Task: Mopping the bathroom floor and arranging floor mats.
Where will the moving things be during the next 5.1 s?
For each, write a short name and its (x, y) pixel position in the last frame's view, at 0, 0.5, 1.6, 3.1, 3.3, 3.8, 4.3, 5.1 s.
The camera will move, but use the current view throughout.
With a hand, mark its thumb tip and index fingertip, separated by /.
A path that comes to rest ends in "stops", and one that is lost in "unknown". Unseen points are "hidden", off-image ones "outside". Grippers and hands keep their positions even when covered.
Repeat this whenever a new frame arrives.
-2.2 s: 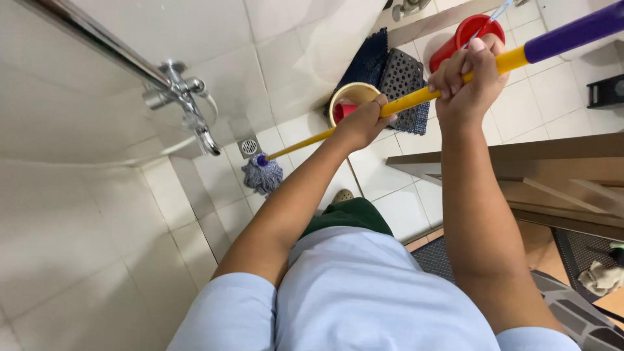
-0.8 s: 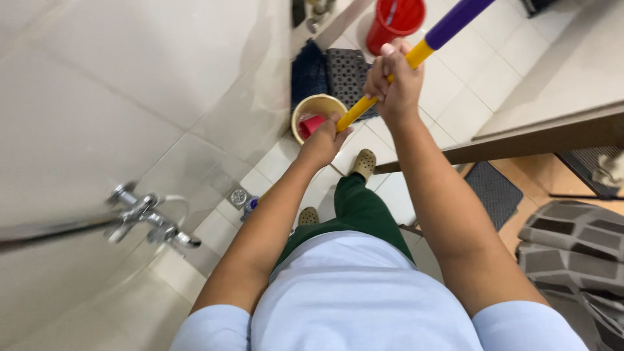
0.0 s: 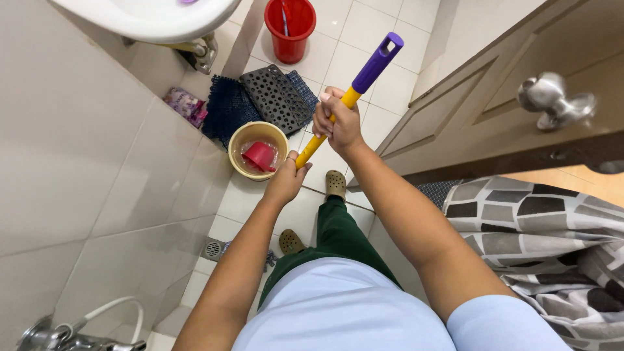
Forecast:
mop with yellow and purple handle: (312, 147) (339, 138) (353, 169) (336, 174) (329, 172) (318, 167) (310, 147) (289, 86)
left hand: (310, 164)/(299, 163) (334, 157)/(322, 157) (343, 186)/(332, 181) (330, 190)/(321, 185) (324, 188)/(316, 182) (316, 183)/(307, 179) (311, 166)/(302, 163) (299, 97)/(282, 103)
right hand: (323, 95)/(331, 110) (358, 90)/(363, 105) (380, 125)/(382, 141) (362, 129)/(364, 145) (350, 125)/(355, 142) (337, 117)/(342, 135) (323, 93)/(329, 110) (296, 46)/(303, 40)

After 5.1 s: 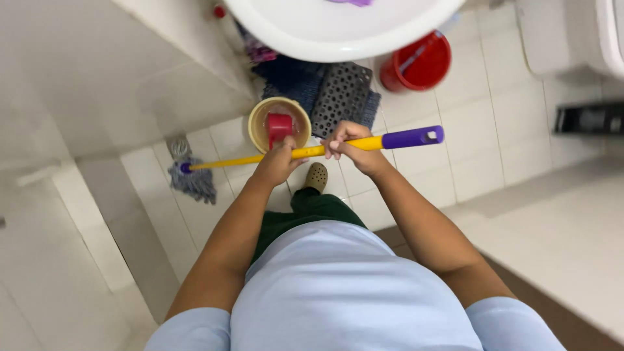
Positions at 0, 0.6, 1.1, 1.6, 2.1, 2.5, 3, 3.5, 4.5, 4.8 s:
mop with yellow and purple handle: (302, 153) (310, 166) (364, 185) (392, 192) (386, 223) (371, 223) (349, 241) (376, 249) (481, 251) (477, 249)
left hand: (308, 160)/(293, 149) (319, 163)/(303, 160) (366, 179)/(349, 179) (397, 176)/(383, 173) (400, 201)/(385, 198) (387, 198)/(371, 194) (364, 214)/(348, 213) (387, 223)/(367, 223) (561, 222)/(533, 230) (598, 237)/(570, 250)
right hand: (332, 142)/(343, 144) (344, 157)/(353, 152) (401, 174)/(410, 167) (446, 169)/(454, 161) (443, 203)/(452, 195) (425, 200)/(432, 192) (396, 221)/(397, 218) (423, 240)/(423, 237) (544, 226)/(536, 239) (558, 232)/(553, 233)

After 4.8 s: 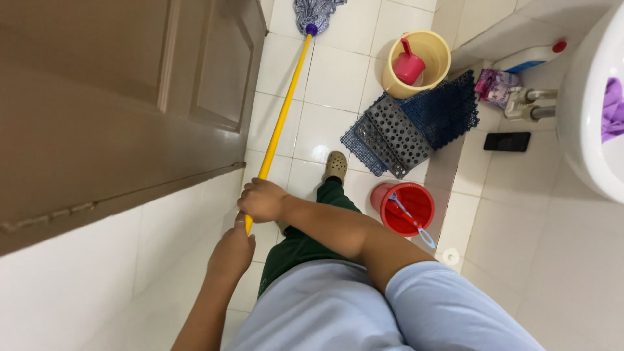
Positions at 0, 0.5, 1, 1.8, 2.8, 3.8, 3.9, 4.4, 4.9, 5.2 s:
mop with yellow and purple handle: (281, 122) (350, 52) (376, 46) (336, 12) outside outside outside (368, 9) (305, 109) (309, 107)
left hand: (250, 234)/(239, 209) (286, 142)/(286, 115) (320, 132)/(317, 106) (290, 95)/(285, 70) outside (279, 75)/(286, 46) (299, 62)/(305, 34) (290, 98)/(293, 69) (214, 220)/(217, 185) (218, 219)/(226, 186)
right hand: (253, 215)/(252, 210) (294, 132)/(293, 127) (320, 117)/(322, 112) (286, 81)/(283, 75) outside (316, 50)/(313, 41) (330, 41)/(327, 33) (322, 62)/(323, 53) (268, 160)/(267, 158) (266, 161)/(266, 158)

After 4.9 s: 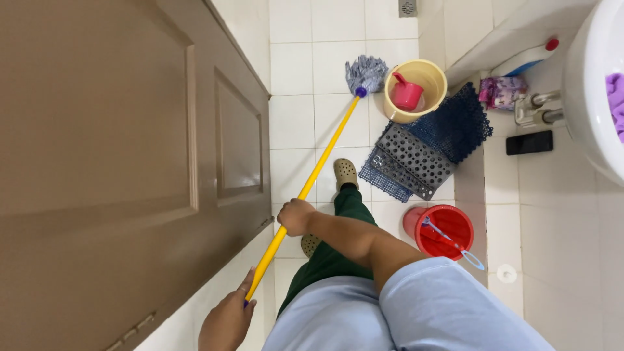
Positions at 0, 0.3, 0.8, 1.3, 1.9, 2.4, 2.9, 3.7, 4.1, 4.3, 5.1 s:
mop with yellow and purple handle: (315, 175) (318, 172) (353, 93) (358, 69) (360, 42) (362, 24) (364, 13) outside outside outside (346, 14)
left hand: (253, 303)/(250, 268) (257, 301)/(258, 266) (288, 189)/(290, 166) (289, 150)/(289, 128) (309, 88)/(306, 86) (313, 70)/(310, 64) (321, 66)/(313, 63) outside outside outside (350, 25)/(349, 27)
right hand: (292, 227)/(290, 225) (290, 228)/(289, 224) (319, 149)/(317, 144) (329, 106)/(328, 112) (317, 85)/(316, 91) (320, 64)/(320, 71) (349, 33)/(345, 43) (355, 28)/(360, 31) (343, 53)/(338, 54) (365, 29)/(360, 40) outside

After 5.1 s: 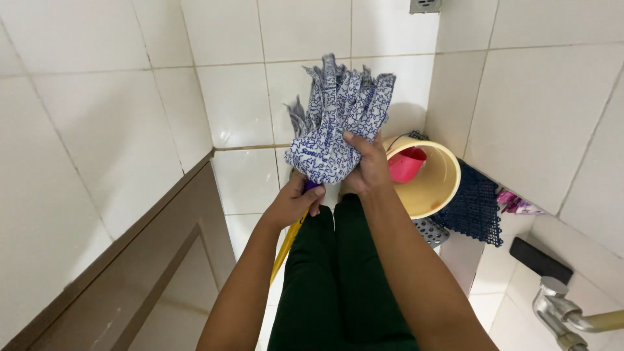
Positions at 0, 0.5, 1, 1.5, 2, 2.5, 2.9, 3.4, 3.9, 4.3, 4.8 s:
mop with yellow and purple handle: (314, 180) (327, 180) (337, 183) (330, 176) (333, 166) (333, 155) (330, 154) (331, 155) (328, 138) (334, 127) (323, 143)
pink plastic water dipper: (407, 164) (407, 164) (407, 164) (407, 164) (407, 164) (410, 161) (405, 163) (427, 172) (393, 101) (440, 97) (407, 173)
left hand: (322, 189)/(321, 174) (332, 120)/(311, 107) (310, 134)/(324, 115) (352, 120)/(343, 102) (341, 128)/(336, 108) (330, 130)/(329, 107) (324, 127)/(326, 105) (335, 124)/(331, 102) (349, 100)/(344, 90) (360, 90)/(338, 81) (344, 95)/(329, 90)
right hand: (345, 137)/(355, 110) (350, 170)/(357, 137) (393, 165)/(384, 141) (350, 158)/(346, 153) (409, 163)/(402, 160) (392, 154)/(388, 153) (388, 179)/(389, 183) (409, 219)/(409, 220) (376, 179)/(384, 168) (390, 174)/(404, 167) (409, 196)/(405, 204)

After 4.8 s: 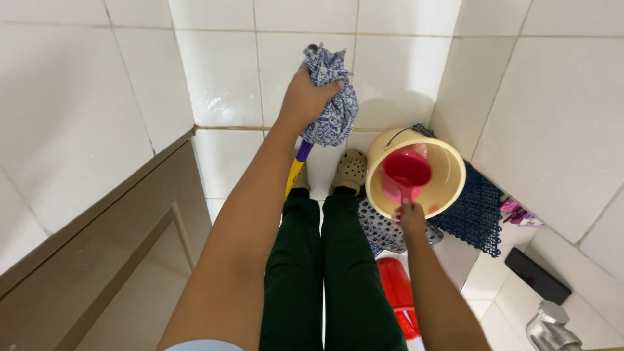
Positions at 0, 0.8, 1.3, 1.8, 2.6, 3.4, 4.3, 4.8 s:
mop with yellow and purple handle: (312, 137) (310, 159) (307, 169) (309, 175) (301, 177) (308, 172) (305, 184) (302, 184)
pink plastic water dipper: (407, 174) (404, 160) stops
left hand: (342, 82)/(324, 73) (308, 125)/(308, 100) (291, 112)/(291, 99) (324, 143)/(324, 122) (290, 145)/(295, 121) (313, 137)/(313, 110) (339, 178)/(342, 105) (325, 149)/(318, 116)
right hand: (405, 200)/(400, 208) (358, 120)/(343, 110) (351, 163)/(350, 134) (344, 147)/(344, 131) (329, 150)/(332, 125) (356, 123)/(350, 118) (332, 117)/(323, 122) (343, 109)/(319, 115)

